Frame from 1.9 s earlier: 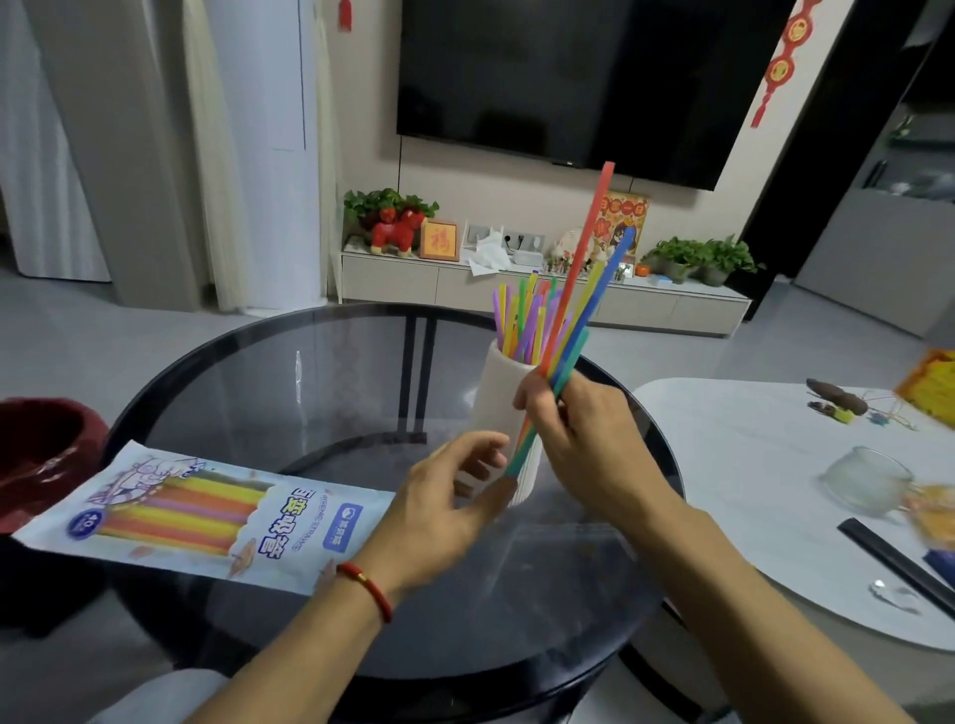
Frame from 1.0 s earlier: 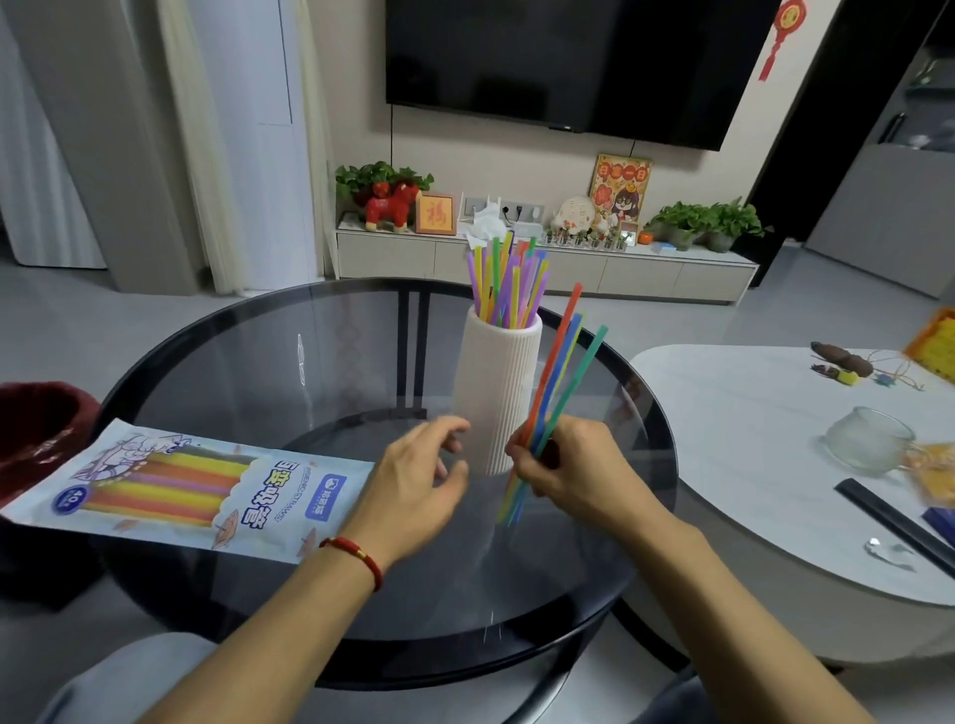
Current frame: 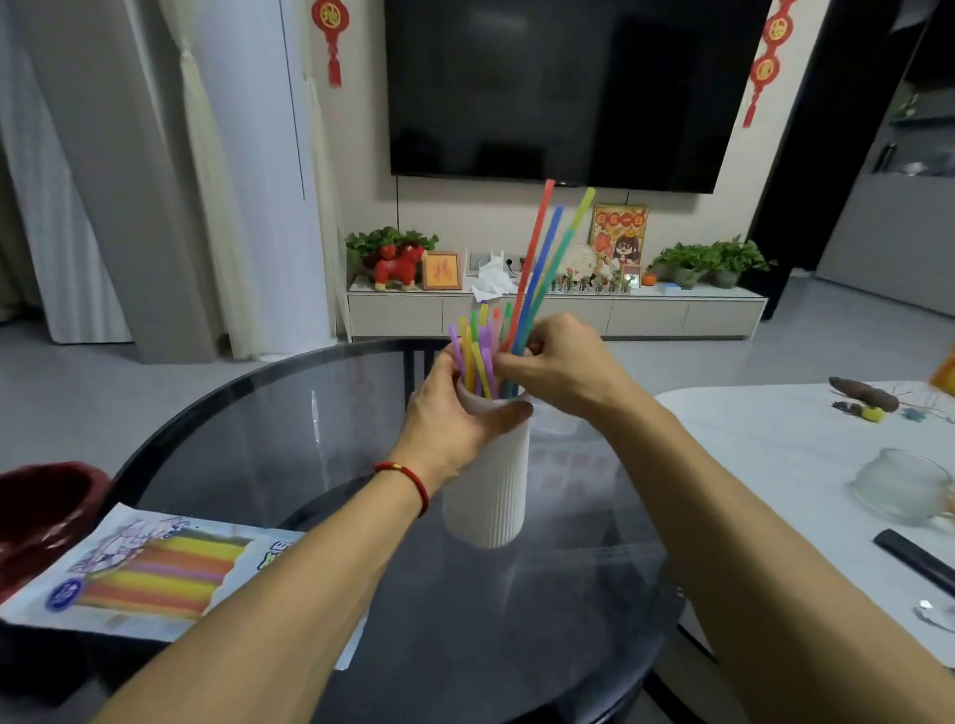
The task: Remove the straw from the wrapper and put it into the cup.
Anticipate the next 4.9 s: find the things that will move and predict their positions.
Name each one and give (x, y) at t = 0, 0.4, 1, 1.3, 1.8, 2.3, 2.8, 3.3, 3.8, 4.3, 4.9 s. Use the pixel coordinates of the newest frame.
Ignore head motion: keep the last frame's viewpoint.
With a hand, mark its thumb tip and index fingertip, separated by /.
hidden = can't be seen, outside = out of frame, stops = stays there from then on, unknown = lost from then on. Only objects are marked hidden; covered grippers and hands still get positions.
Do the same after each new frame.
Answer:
plastic straw wrapper: (194, 578) (194, 578) (194, 578) (194, 578) (231, 550) (254, 521) (239, 558) (242, 572) (234, 569) stops
bunch of red, blue, yellow and green straws: (533, 291) (515, 349) hidden hidden hidden hidden hidden hidden hidden hidden hidden
bunch of orange, yellow and purple straws: hidden hidden hidden hidden hidden (321, 554) (402, 544) (502, 531) (568, 459) (633, 413) (548, 287)
left hand: (533, 398)/(489, 351) (533, 400)/(486, 356) (528, 418)/(482, 354) (359, 652)/(375, 482) (347, 622)/(404, 513) (361, 587)/(431, 485) (317, 598)/(398, 486) (455, 596)/(446, 502) (493, 577)/(497, 528) (448, 542)/(459, 483) (424, 527)/(439, 470)
right hand: (486, 354)/(497, 375) (506, 293)/(546, 223) (474, 328)/(464, 292) (449, 482)/(439, 485) (463, 559)/(442, 570) (447, 544)/(424, 562) (487, 528)/(477, 526) (597, 491)/(587, 483) (513, 450)/(507, 487) (577, 416)/(566, 446) (513, 318)/(513, 343)

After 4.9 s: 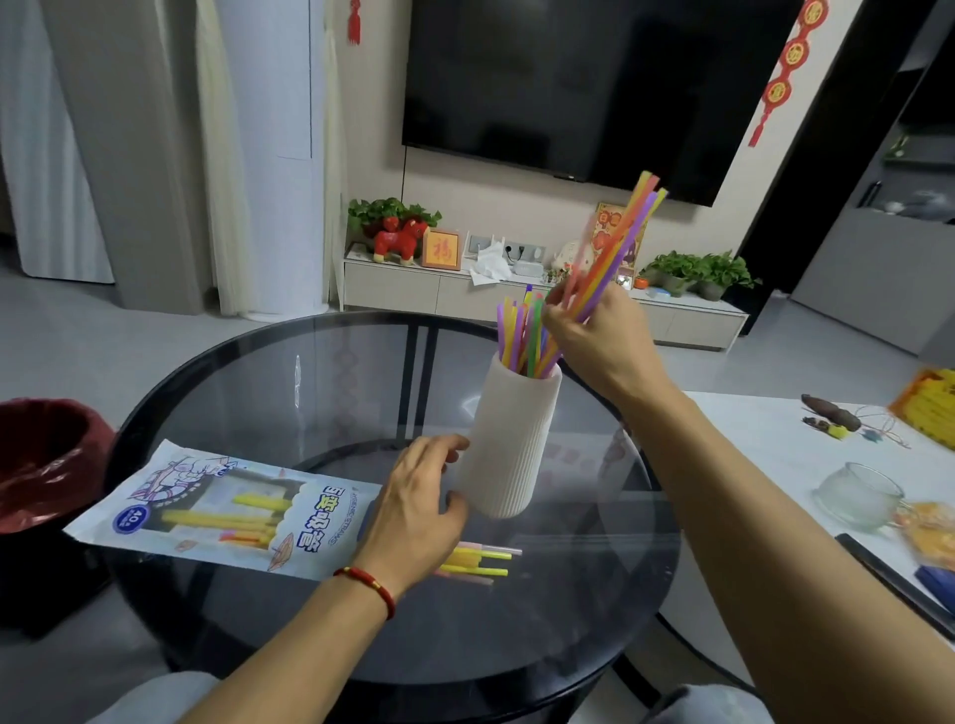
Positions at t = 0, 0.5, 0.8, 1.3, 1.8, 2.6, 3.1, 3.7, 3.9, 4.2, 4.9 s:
plastic straw wrapper: (261, 515) (261, 515) (261, 515) (261, 515) (258, 512) (273, 503) (275, 501) (264, 502) (265, 501) (267, 501) (278, 497)
bunch of orange, yellow and purple straws: (594, 281) (559, 327) hidden hidden hidden hidden hidden hidden hidden hidden hidden
bunch of mostly yellow straws: (395, 545) (395, 545) (395, 545) (369, 551) (417, 541) (476, 498) (540, 498) (608, 408) (589, 441) (574, 450) (729, 282)
left hand: (450, 493)/(469, 441) (443, 489)/(460, 439) (435, 506)/(438, 432) (434, 588)/(438, 492) (424, 548)/(418, 534) (440, 510)/(431, 512) (440, 527)/(430, 515) (438, 529)/(431, 523) (437, 530)/(433, 523) (441, 532)/(437, 518) (563, 393)/(484, 298)
right hand: (556, 306)/(553, 329) (569, 263)/(585, 188) (527, 302)/(516, 275) (444, 567)/(470, 541) (473, 559)/(497, 559) (500, 476)/(498, 491) (499, 471)/(503, 481) (560, 437)/(561, 466) (544, 462)/(553, 494) (532, 489)/(544, 510) (600, 306)/(588, 325)

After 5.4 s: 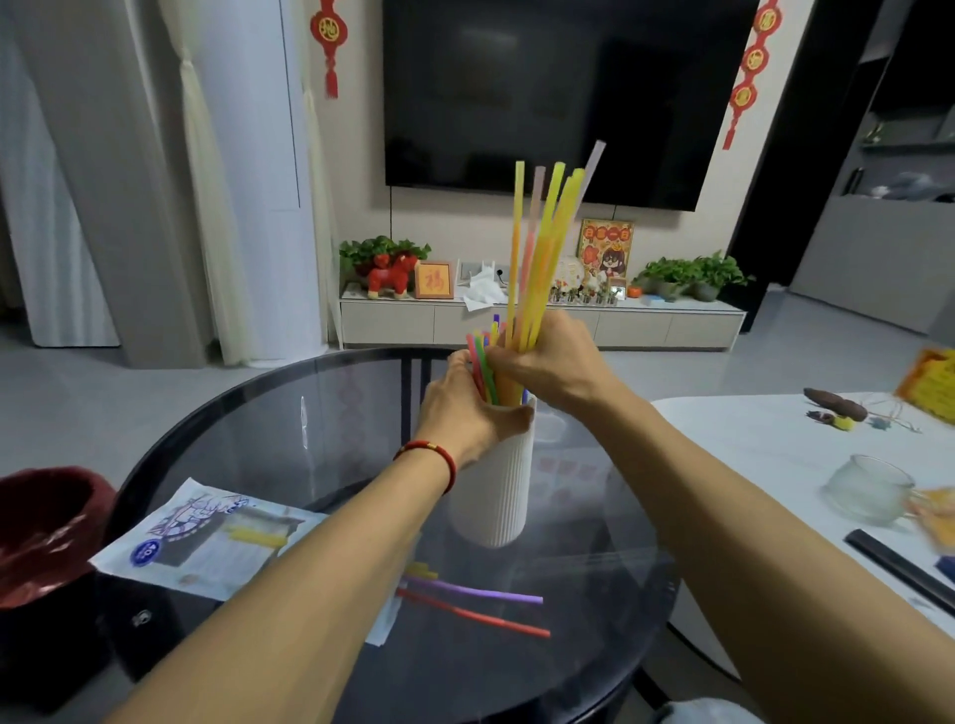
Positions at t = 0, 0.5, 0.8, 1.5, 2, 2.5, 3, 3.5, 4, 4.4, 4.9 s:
plastic straw wrapper: (257, 549) (257, 549) (257, 549) (257, 549) (257, 549) (278, 504) (313, 474) (283, 542) (284, 568) (270, 562) (270, 562)
bunch of mostly yellow straws: (534, 291) (513, 365) (510, 376) hidden hidden hidden hidden hidden hidden hidden hidden
bunch of red, purple and yellow straws: (410, 582) (410, 582) (410, 582) (410, 582) (400, 580) (387, 554) (400, 559) (436, 532) (579, 521) (576, 507) (705, 327)
left hand: (535, 402)/(494, 369) (534, 401)/(490, 366) (534, 402)/(503, 372) (501, 483)/(449, 425) (331, 638)/(397, 510) (346, 580)/(423, 490) (366, 547)/(458, 467) (350, 592)/(402, 468) (437, 611)/(436, 479) (496, 539)/(480, 549) (550, 415)/(496, 334)
right hand: (493, 347)/(516, 371) (488, 311)/(509, 321) (513, 261)/(519, 236) (525, 356)/(514, 345) (461, 603)/(478, 581) (447, 587)/(467, 578) (461, 541)/(436, 564) (516, 517)/(509, 523) (627, 494)/(607, 489) (599, 468)/(570, 480) (623, 323)/(606, 349)

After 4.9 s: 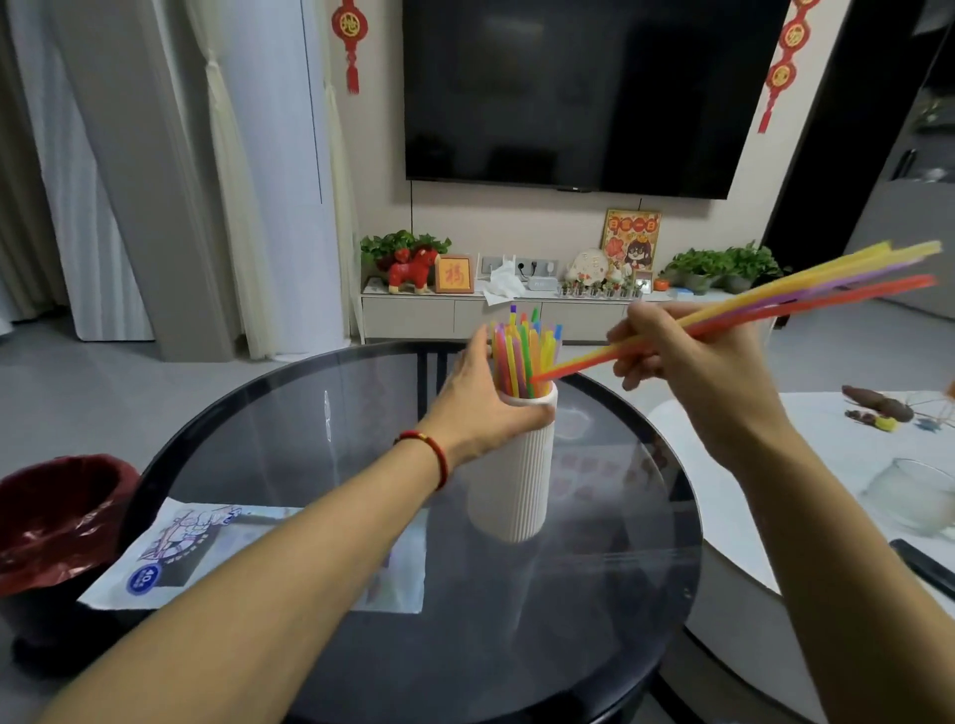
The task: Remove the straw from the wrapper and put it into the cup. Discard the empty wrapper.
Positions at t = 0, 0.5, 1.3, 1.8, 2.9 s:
plastic straw wrapper: (246, 545) (246, 545) (246, 545) (234, 573) outside
bunch of red, purple and yellow straws: (716, 316) (566, 298) (515, 385) hidden hidden
left hand: (557, 410)/(504, 326) (570, 399)/(525, 356) (572, 402)/(519, 359) (205, 578)/(211, 572) outside
right hand: (634, 314)/(615, 341) (535, 322)/(547, 351) (517, 338)/(507, 297) (305, 575)/(349, 496) (148, 537)/(137, 544)

